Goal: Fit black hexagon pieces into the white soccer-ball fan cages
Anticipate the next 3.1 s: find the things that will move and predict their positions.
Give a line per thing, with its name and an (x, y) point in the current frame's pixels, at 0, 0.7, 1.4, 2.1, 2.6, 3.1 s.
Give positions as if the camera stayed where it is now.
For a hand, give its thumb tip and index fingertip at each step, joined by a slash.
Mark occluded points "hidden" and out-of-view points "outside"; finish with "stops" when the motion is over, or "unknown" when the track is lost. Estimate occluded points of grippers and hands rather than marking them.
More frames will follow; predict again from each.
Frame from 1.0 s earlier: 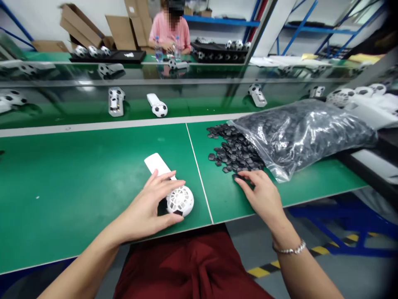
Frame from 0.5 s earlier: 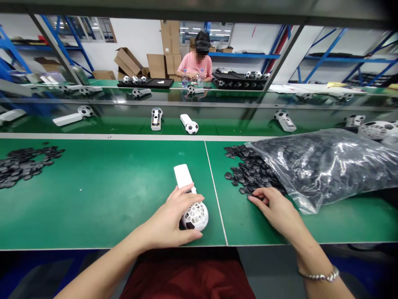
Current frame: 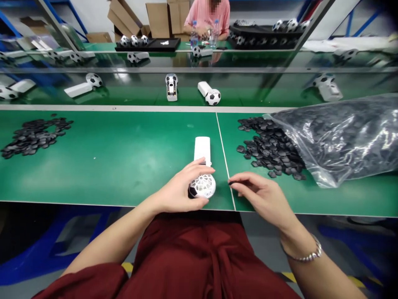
black hexagon piece: (231, 183) (209, 192) (211, 192) (210, 195) (189, 193) (187, 191)
black hexagon piece: hidden hidden hidden (251, 164) (208, 190) (200, 196)
left hand: (205, 200)/(215, 172) (212, 201)/(217, 172) (208, 197)/(215, 174) (208, 199)/(210, 172) (197, 200)/(205, 175) (199, 198)/(208, 174)
right hand: (232, 182)/(228, 181) (214, 193)/(209, 191) (215, 186)/(213, 178) (250, 166)/(252, 165) (217, 191)/(208, 194) (206, 196)/(202, 197)

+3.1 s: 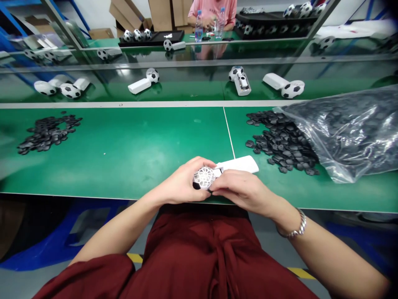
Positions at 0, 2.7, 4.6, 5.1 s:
white soccer-ball handheld fan: (218, 174) (281, 10) stops
white soccer-ball handheld fan: (51, 86) (51, 86) (126, 75) (137, 85)
left hand: (209, 192)/(217, 169) (224, 116)/(215, 105) (134, 88)/(128, 79) (139, 98)/(138, 90)
right hand: (217, 190)/(213, 191) (271, 175)/(273, 165) unknown

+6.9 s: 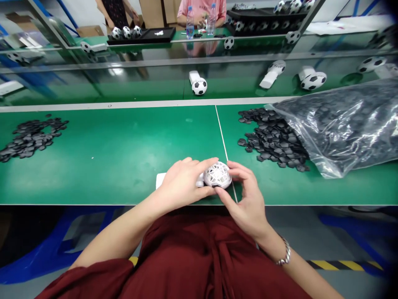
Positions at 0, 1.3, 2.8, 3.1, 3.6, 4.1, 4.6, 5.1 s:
white soccer-ball handheld fan: (205, 177) (208, 177) (205, 169) (205, 169) (205, 169) (205, 167) (207, 168) (203, 163)
black hexagon piece: (216, 186) (217, 187) (204, 180) (204, 180) (203, 180) (204, 180) (203, 183) hidden
black hexagon piece: hidden hidden (236, 179) (227, 184) (221, 182) (221, 181) (218, 185) (214, 185)
left hand: (217, 190)/(217, 161) (217, 188)/(217, 162) (216, 190)/(222, 159) (221, 193)/(221, 158) (222, 187)/(220, 159) (223, 187)/(220, 160) (219, 191)/(222, 161) (223, 182)/(224, 167)
right hand: (219, 187)/(226, 172) (219, 186)/(222, 164) (241, 181)/(234, 179) (233, 185)/(222, 185) (221, 181)/(222, 160) (222, 182)/(221, 163) (232, 173)/(229, 163) (264, 155)/(261, 154)

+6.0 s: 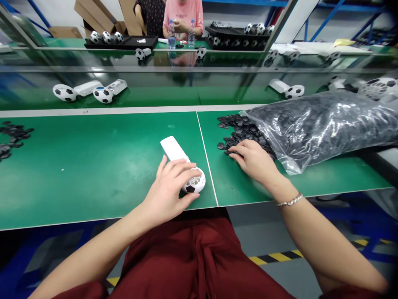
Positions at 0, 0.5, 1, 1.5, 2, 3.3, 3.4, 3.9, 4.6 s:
white soccer-ball handheld fan: (185, 169) (187, 169) (185, 167) (186, 169) (187, 171) (193, 175) (192, 174) (187, 172) (190, 171)
black hexagon piece: (228, 153) (226, 150) (210, 177) (210, 178) (205, 185) (198, 194) (197, 193) (185, 192) (186, 194)
left hand: (195, 192)/(201, 176) (194, 192)/(201, 177) (204, 183)/(205, 178) (203, 190)/(202, 173) (193, 195)/(200, 171) (203, 198)/(204, 178) (203, 199)/(203, 178) (187, 197)/(194, 175) (189, 195)/(195, 173)
right hand: (233, 153)/(230, 152) (228, 150)/(225, 152) (214, 177)/(204, 174) (217, 181)/(204, 175) (207, 186)/(206, 185) (210, 156)/(210, 157) (217, 148)/(215, 147) (226, 148)/(222, 148) (223, 151)/(227, 151)

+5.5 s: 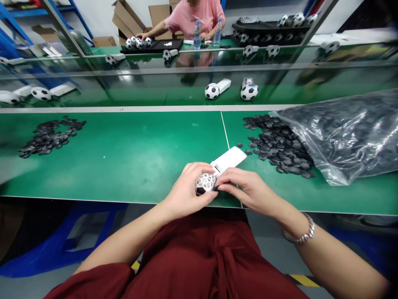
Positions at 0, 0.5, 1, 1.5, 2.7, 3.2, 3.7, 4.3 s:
white soccer-ball handheld fan: (215, 174) (216, 174) (217, 175) (217, 175) (187, 108) (206, 87) (214, 86) (285, 80)
left hand: (213, 193)/(216, 175) (212, 191)/(216, 174) (211, 190)/(216, 175) (213, 194)/(218, 176) (201, 116)/(197, 114) (208, 85)/(205, 85) (213, 98)/(207, 91) (236, 172)/(239, 152)
right hand: (220, 186)/(216, 189) (215, 186)/(216, 187) (214, 184)/(218, 182) (218, 184)/(220, 177) unknown

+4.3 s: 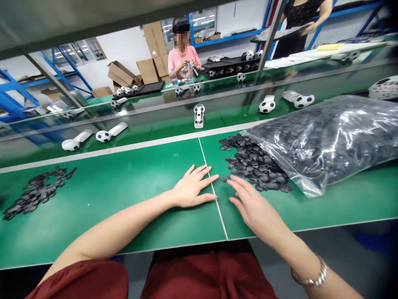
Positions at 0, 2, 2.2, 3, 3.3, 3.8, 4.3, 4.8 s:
white soccer-ball handheld fan: (76, 141) (108, 135) (109, 139) (160, 192) (172, 206) (170, 215) (164, 215) (168, 212)
black hexagon piece: hidden hidden hidden (230, 188) (223, 203) (204, 215) (201, 211) (202, 211)
left hand: (216, 199)/(218, 176) (112, 141)/(103, 135) (112, 146)/(105, 139) (157, 208)/(174, 188) (204, 224)/(196, 187) (203, 218)/(201, 185) (201, 215)/(199, 186) (199, 214)/(200, 187)

